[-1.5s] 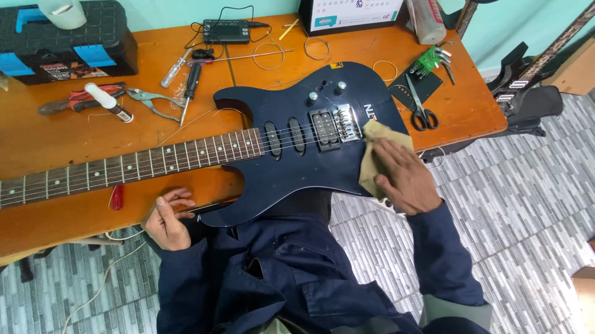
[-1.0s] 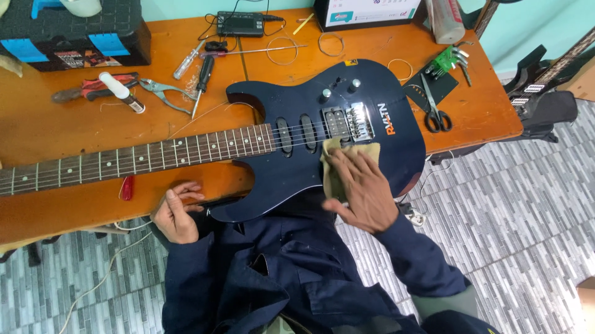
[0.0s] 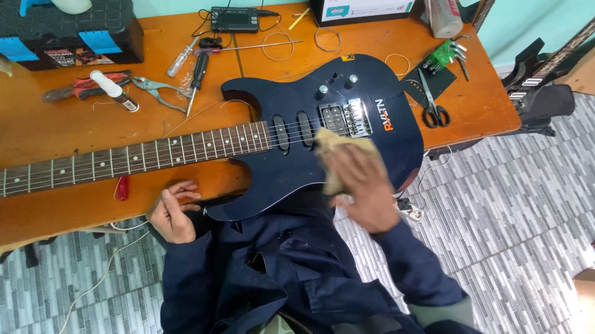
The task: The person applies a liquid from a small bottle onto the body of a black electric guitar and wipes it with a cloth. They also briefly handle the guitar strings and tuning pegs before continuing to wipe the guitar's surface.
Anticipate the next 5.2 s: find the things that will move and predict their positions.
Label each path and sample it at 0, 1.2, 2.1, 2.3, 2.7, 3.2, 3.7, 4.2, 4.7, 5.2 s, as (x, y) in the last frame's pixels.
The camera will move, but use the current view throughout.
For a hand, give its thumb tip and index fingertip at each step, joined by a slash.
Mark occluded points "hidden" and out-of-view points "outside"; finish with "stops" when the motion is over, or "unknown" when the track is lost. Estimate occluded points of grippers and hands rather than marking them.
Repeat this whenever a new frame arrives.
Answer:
beige cloth: (348, 160) (367, 73) (321, 170) (400, 156) (272, 178) (305, 173) (398, 152) (276, 187) (301, 168) (307, 165)
right hand: (326, 203)/(328, 156) (366, 69)/(360, 50) (305, 227)/(301, 176) (390, 178)/(401, 141) (263, 248)/(246, 185) (266, 245)/(281, 168) (386, 173)/(393, 139) (274, 265)/(261, 199) (277, 239)/(282, 169) (275, 236)/(283, 164)

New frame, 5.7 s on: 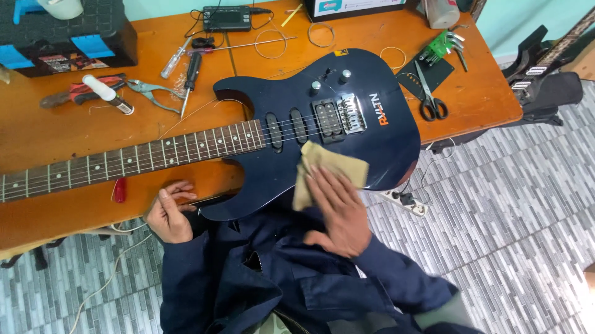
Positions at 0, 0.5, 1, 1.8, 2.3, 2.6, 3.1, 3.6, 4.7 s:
beige cloth: (327, 174) (384, 137) (375, 80) (389, 137) (360, 71) (386, 171) (380, 105) (391, 160) (397, 141)
right hand: (299, 248)/(306, 176) (358, 148)/(366, 117) (369, 85)/(373, 58) (385, 151)/(380, 120) (359, 81)/(354, 55) (383, 202)/(372, 172) (368, 107)/(372, 78) (378, 158)/(368, 130) (389, 164)/(387, 127)

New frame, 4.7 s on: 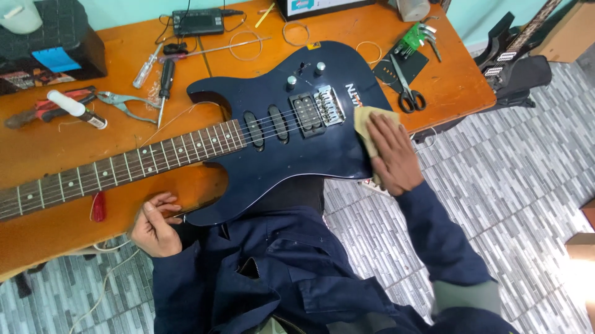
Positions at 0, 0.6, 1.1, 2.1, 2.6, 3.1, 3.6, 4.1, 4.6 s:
beige cloth: (376, 135) (360, 150) (332, 167) (380, 134) (357, 154) (340, 164) (383, 120) (361, 88) (343, 71)
right hand: (370, 158)/(365, 122) (337, 189)/(333, 140) (333, 217)/(311, 167) (377, 162)/(369, 118) (355, 203)/(341, 147) (351, 214)/(323, 161) (372, 153)/(373, 105) (365, 83)/(354, 62) (345, 74)/(333, 53)

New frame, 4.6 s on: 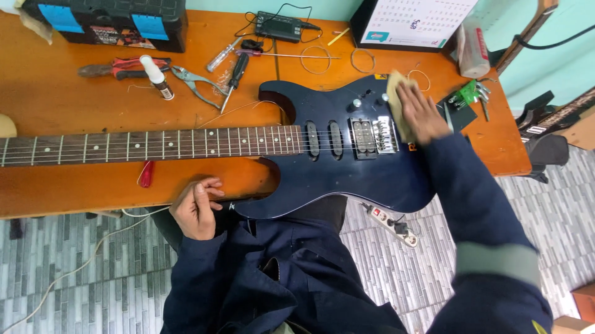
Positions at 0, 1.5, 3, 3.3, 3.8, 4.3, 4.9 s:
beige cloth: (401, 105) (285, 83) (271, 98) (325, 105) (324, 100) (309, 101) (325, 105)
right hand: (402, 108)/(395, 86) (263, 114)/(267, 85) (257, 90)/(272, 93) (323, 124)/(334, 108) (327, 113)/(335, 88) (320, 123)/(309, 86) (345, 123)/(328, 99)

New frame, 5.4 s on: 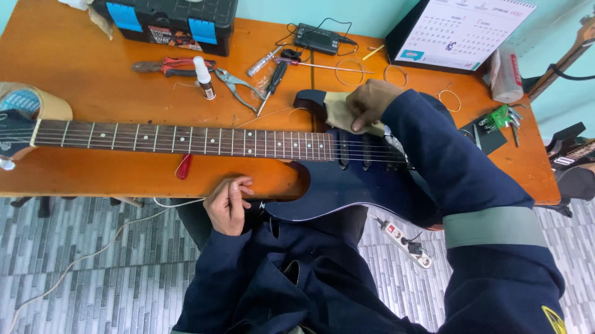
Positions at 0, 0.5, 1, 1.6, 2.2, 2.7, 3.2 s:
beige cloth: (347, 112) (321, 106) (345, 100) (307, 100) (326, 88) (326, 88) (329, 101)
right hand: (352, 133)/(363, 115) (321, 122)/(333, 108) (341, 102)/(346, 103) (308, 111)/(317, 107) (331, 91)/(339, 89) (334, 90)/(339, 91) (325, 110)/(331, 107)

